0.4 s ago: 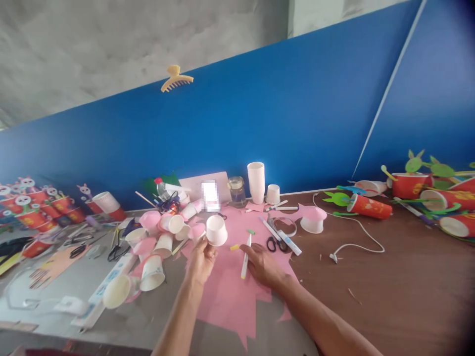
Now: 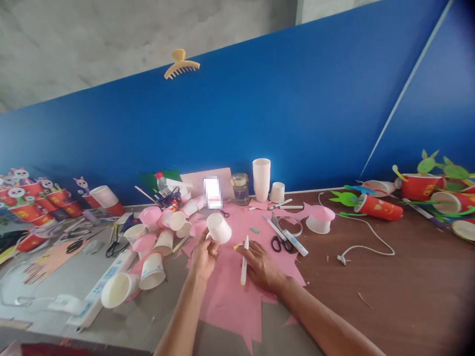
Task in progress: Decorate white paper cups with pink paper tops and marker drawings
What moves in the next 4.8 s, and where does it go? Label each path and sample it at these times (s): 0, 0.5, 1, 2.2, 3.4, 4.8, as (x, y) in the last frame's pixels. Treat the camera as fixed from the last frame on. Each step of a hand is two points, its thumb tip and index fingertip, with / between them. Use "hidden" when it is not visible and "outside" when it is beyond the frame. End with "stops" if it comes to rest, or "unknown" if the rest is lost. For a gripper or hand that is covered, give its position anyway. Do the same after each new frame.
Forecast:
white marker with yellow end: (245, 261) (254, 248) (239, 243) (252, 238) hidden (256, 253)
plain white paper cup: (219, 228) (228, 226) (215, 225) (238, 232) (235, 239) (233, 239)
left hand: (216, 234)/(213, 230) (225, 235)/(224, 226) (215, 234)/(212, 231) (232, 239)/(232, 234) (232, 237)/(235, 232) (239, 243)/(239, 235)
right hand: (251, 262)/(236, 251) (256, 251)/(245, 238) (243, 246)/(232, 239) (245, 238)/(245, 228) unknown

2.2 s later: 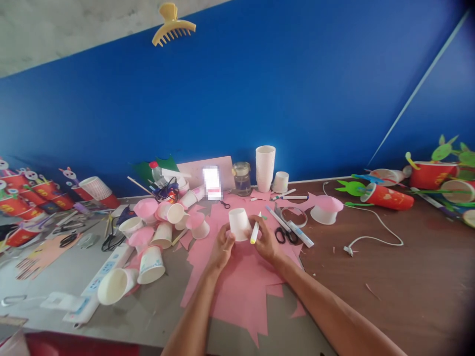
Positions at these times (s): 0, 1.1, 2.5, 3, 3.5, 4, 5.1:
white marker with yellow end: (255, 231) hidden (261, 248) stops
plain white paper cup: (240, 224) (238, 232) stops

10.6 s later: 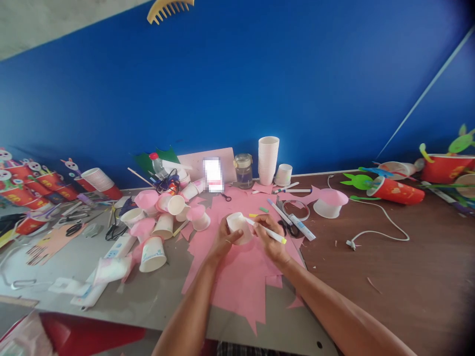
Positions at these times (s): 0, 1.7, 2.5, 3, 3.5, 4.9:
white marker with yellow end: (267, 231) (266, 233) (261, 234) (261, 237) stops
right hand: (255, 223)/(255, 224) (252, 226)/(252, 227) (249, 227)/(246, 217) unknown

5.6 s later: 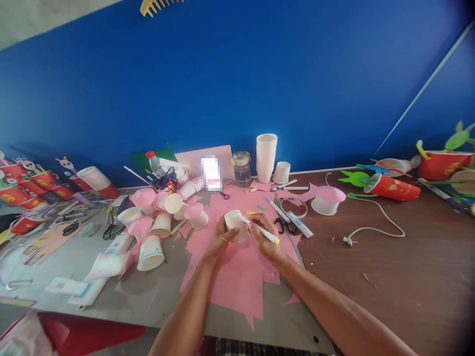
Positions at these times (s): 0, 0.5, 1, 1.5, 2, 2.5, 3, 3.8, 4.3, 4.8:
right hand: (250, 223)/(248, 223) (251, 225)/(250, 227) (244, 231)/(242, 229) (251, 224)/(250, 226) (247, 227)/(246, 227) (248, 227)/(247, 227) (250, 221)/(249, 211) (248, 226)/(243, 217) (246, 229)/(244, 224) (244, 230)/(242, 225)

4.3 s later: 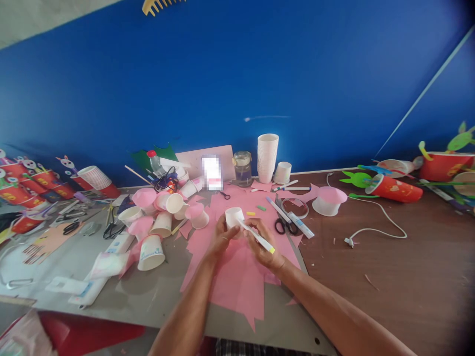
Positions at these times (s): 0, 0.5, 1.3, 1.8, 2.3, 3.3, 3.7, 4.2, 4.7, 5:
white marker with yellow end: (259, 238) (256, 237) (259, 236) (263, 231) (257, 238) (261, 233) (262, 233) (262, 230) (266, 228) (260, 227)
right hand: (247, 229)/(245, 225) (245, 231)/(243, 225) (247, 229)/(245, 224) (250, 224)/(250, 221) (245, 232)/(243, 227) (248, 227)/(246, 225) (248, 226)/(247, 224) (250, 224)/(248, 222) (254, 220)/(250, 217) (251, 222)/(249, 211)

